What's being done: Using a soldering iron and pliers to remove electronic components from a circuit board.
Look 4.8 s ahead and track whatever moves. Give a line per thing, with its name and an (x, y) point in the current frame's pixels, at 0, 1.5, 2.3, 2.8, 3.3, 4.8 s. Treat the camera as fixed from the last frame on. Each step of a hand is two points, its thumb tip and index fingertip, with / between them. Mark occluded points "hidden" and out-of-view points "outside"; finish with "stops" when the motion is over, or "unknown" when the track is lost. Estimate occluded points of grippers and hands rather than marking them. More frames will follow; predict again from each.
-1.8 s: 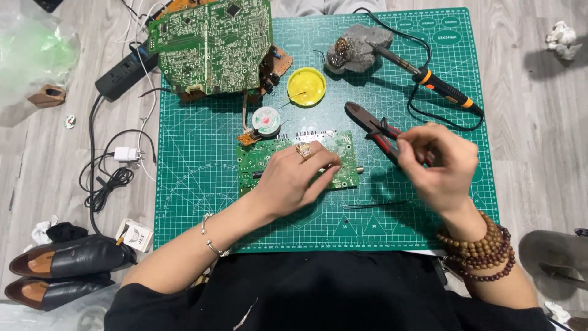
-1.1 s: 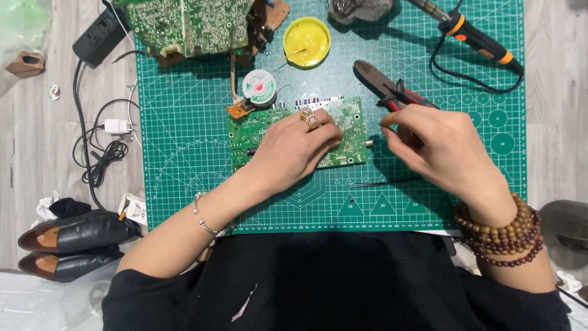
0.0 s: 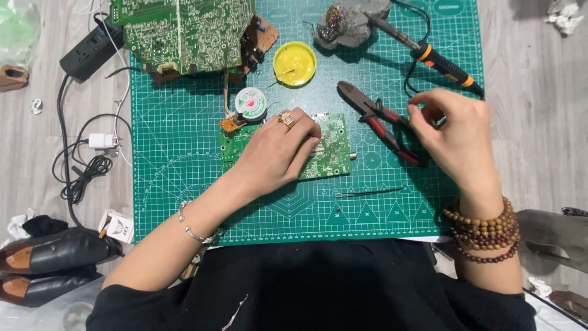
black tweezers: (370, 192) (376, 162) (362, 160) stops
left hand: (314, 140)/(315, 136) (316, 152)/(315, 148) (319, 166)/(324, 156) (318, 169)/(323, 158) (319, 169)/(322, 158) (321, 160)/(318, 155)
right hand: (413, 110)/(413, 102) (378, 170)/(374, 161) (367, 168)/(357, 154) (360, 172)/(358, 161) (360, 172)/(355, 160) (357, 169)/(350, 159)

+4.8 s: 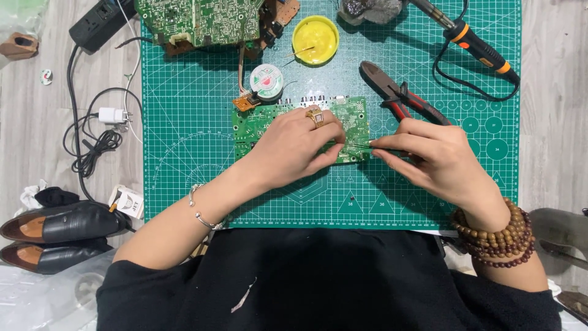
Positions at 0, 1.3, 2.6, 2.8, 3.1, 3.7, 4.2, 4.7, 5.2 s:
black tweezers: (382, 148) (394, 140) (395, 139) (395, 139) (396, 139) (394, 137) (399, 155) (412, 144) (420, 135)
left hand: (340, 144)/(337, 139) (357, 142)/(353, 121) (355, 139)/(353, 121) (354, 139)/(354, 122) (355, 139)/(354, 121) (347, 138)/(354, 127) (386, 159)/(383, 146) (382, 151)/(380, 144) (407, 150)/(404, 142)
right hand: (379, 156)/(373, 144) (388, 147)/(388, 136) (390, 145)/(390, 134) (391, 144)/(390, 135) (391, 144)/(391, 134) (397, 144)/(397, 137) (396, 164)/(404, 155) (420, 154)/(422, 144) (423, 146)/(424, 138)

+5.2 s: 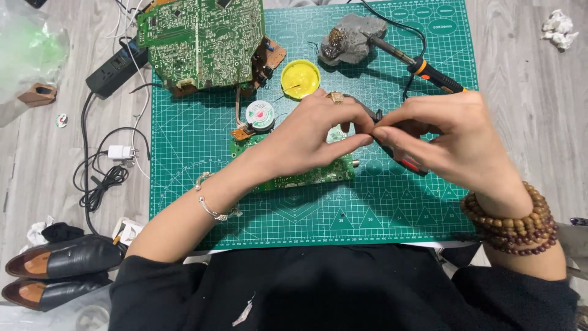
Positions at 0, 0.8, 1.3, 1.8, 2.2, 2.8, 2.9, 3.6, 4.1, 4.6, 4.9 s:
black tweezers: (375, 131) (362, 129) (353, 135) (343, 143) (343, 148) (346, 150) (345, 149) (345, 157) (349, 160) stops
black and orange soldering iron: (420, 67) (420, 66) (497, 54) (480, 135) (430, 150) (418, 150) stops
left hand: (367, 144)/(364, 138) (353, 136)/(353, 135) (348, 146)/(347, 141) (338, 150)/(340, 144) (339, 153)/(340, 147) (339, 154)/(340, 149) (339, 153)/(338, 148) (340, 160)/(339, 156) (343, 162)/(341, 160) stops
right hand: (378, 139)/(377, 133) (457, 62)/(417, 77) (537, 50)/(507, 67) (516, 123)/(493, 123) (463, 123)/(448, 138) (444, 124)/(434, 137) stops

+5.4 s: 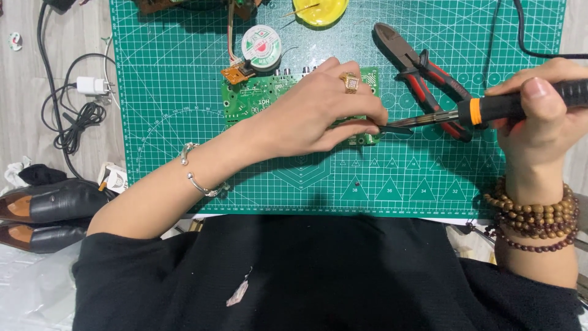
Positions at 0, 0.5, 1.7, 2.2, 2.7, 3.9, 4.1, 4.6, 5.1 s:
black tweezers: (383, 129) (383, 129) (380, 101) (370, 74) (362, 79) (363, 77) stops
black and orange soldering iron: (475, 110) (473, 112) (482, 107) (480, 107) (474, 104) (469, 103) stops
left hand: (375, 129)/(373, 124) (375, 129)/(374, 124) (373, 111)/(369, 102) (364, 93)/(370, 80) (364, 86)/(359, 86) (365, 85)/(361, 81) (367, 83)/(360, 80) (367, 83)/(363, 79) (367, 84)/(365, 80)
right hand: (534, 81)/(506, 92) (532, 81)/(505, 94) (544, 78)/(518, 89) (541, 79)/(512, 90) (533, 74)/(505, 86) (528, 72)/(500, 87) (525, 72)/(497, 85) (524, 72)/(498, 87) (521, 75)/(497, 87)

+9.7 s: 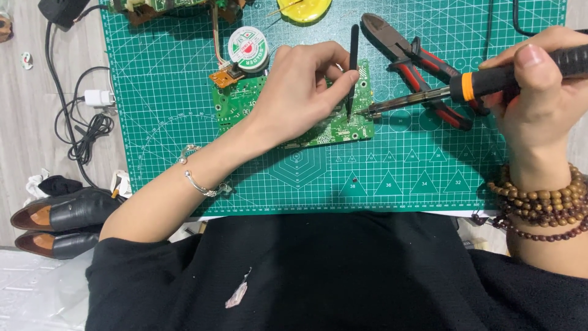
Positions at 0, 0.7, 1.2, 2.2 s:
black tweezers: (352, 72) (351, 70) (349, 70) (340, 54)
black and orange soldering iron: (468, 85) (469, 86) (471, 87) outside
left hand: (354, 76)/(349, 76) (352, 75)/(349, 77) (350, 73)/(347, 76) (342, 66)/(339, 66)
right hand: (528, 50)/(501, 68) (531, 51)/(509, 64) (533, 51)/(507, 65) outside

